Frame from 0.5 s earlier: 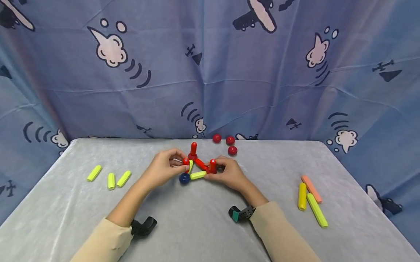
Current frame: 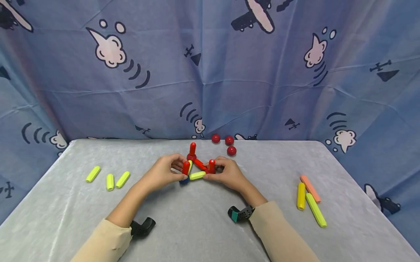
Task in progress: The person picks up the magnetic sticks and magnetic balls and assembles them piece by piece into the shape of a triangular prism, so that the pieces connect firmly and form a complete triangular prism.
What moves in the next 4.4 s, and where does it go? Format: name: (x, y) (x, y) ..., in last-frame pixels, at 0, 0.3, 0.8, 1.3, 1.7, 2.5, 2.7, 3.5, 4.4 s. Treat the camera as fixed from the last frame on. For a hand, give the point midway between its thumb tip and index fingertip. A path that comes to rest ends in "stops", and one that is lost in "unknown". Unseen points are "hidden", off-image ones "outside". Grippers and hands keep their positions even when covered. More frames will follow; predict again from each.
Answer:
red magnetic ball: (232, 151) (232, 151) (232, 151) (232, 151) (232, 151) (232, 151) (231, 154) (217, 147) (213, 153)
right hand: (211, 171) (211, 171) (211, 171) (211, 171) (210, 171) (236, 151) (237, 151) (221, 148) (220, 144)

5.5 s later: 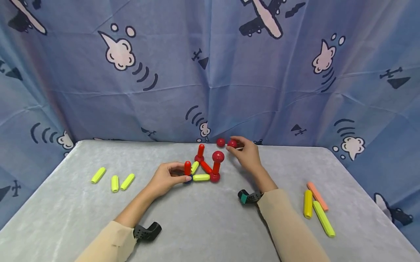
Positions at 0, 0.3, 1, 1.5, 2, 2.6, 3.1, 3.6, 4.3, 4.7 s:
short red magnetic stick: (188, 169) (188, 169) (188, 169) (188, 169) (188, 169) (188, 169) (187, 170) (188, 170) (186, 170) (182, 159)
red magnetic ball: (218, 156) (218, 156) (218, 156) (218, 156) (218, 156) (218, 156) (218, 156) (218, 156) (218, 156) (206, 160)
red magnetic ball: (232, 144) (217, 136) (201, 141) (202, 141) (202, 141) (202, 141) (202, 141) (202, 141) (202, 141) (207, 143)
red magnetic ball: (220, 143) hidden hidden hidden (220, 144) (193, 153) (187, 158) (187, 159) (187, 159) (182, 148)
left hand: (197, 173) (198, 173) (198, 173) (197, 172) (198, 173) (198, 173) (197, 174) (197, 174) (196, 175) (189, 167)
right hand: (235, 142) (221, 136) (204, 138) (224, 134) (223, 143) (196, 154) (190, 161) (218, 135) (206, 156) (209, 157)

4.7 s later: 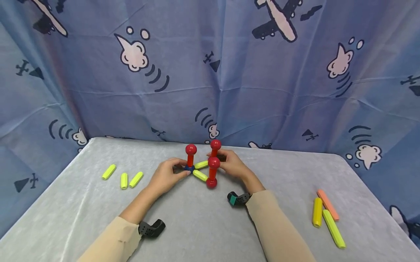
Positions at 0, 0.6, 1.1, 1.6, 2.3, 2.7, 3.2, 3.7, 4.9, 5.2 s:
red magnetic ball: (214, 162) (212, 163) (212, 163) (212, 163) (212, 163) (212, 163) (212, 163) (212, 163) (191, 158) (191, 157)
red magnetic ball: (191, 149) (191, 147) (191, 147) (191, 147) hidden hidden hidden hidden (198, 139) (199, 140)
short neon yellow magnetic stick: (136, 179) (136, 179) (138, 179) (174, 158) (199, 152) (201, 154) (202, 156) (202, 157) (196, 146) (194, 147)
left hand: (197, 168) (157, 167) (150, 180) (186, 161) (211, 156) (212, 157) (210, 158) (212, 160) (205, 162) (205, 157)

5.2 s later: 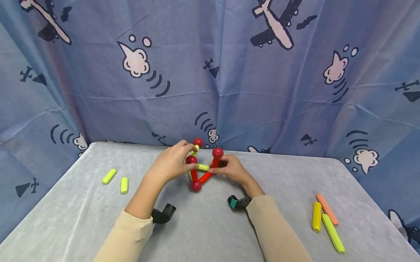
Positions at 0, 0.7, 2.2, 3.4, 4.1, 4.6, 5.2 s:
red magnetic ball: (191, 161) (190, 163) (195, 167) (198, 169) stops
short neon yellow magnetic stick: (194, 151) (195, 152) (196, 156) stops
left hand: (204, 161) (203, 166) (215, 160) (215, 166) (215, 166) (214, 156) (177, 170)

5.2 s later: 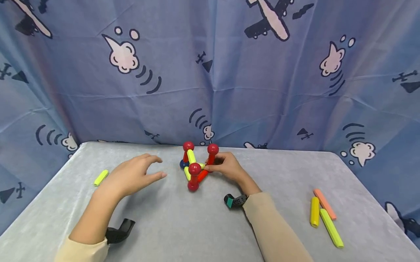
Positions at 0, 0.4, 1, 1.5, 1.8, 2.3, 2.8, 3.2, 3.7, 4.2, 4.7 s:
short neon yellow magnetic stick: hidden hidden (120, 183) (126, 178) (134, 171) (139, 161) (173, 149) (201, 144) (206, 151) (204, 151) (204, 155)
left hand: (172, 170) (146, 178) (130, 184) (138, 182) (149, 175) (156, 163) (190, 149) (217, 141) (219, 149) (218, 150) (218, 153)

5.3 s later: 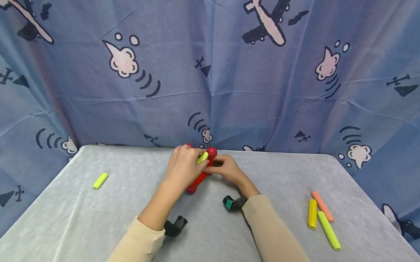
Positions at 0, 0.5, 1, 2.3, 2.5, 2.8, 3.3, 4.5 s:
magnetic stick and ball assembly: (202, 171) (202, 171) (198, 169) (188, 165) (182, 164) (175, 165) (175, 165) (176, 170)
red magnetic ball: hidden hidden hidden (175, 160) (170, 157) (161, 153) (164, 150) (166, 151)
red magnetic ball: (212, 152) (212, 152) (210, 154) (201, 163) (194, 165) (177, 167) (176, 168) (169, 178)
red magnetic ball: (188, 146) (188, 146) (187, 143) (193, 145) (192, 145) (189, 150) (190, 151) (196, 155)
short neon yellow magnetic stick: hidden hidden hidden (185, 151) (182, 150) (175, 151) (176, 150) (181, 155)
short neon yellow magnetic stick: (202, 158) (203, 159) (200, 160) (187, 161) (180, 160) (168, 159) (170, 161) (168, 165)
left hand: (213, 157) (213, 161) (210, 158) (190, 163) (187, 161) (176, 155) (179, 146) (182, 149)
right hand: (212, 166) (214, 163) (213, 166) (205, 174) (200, 178) (193, 181) (195, 163) (195, 163)

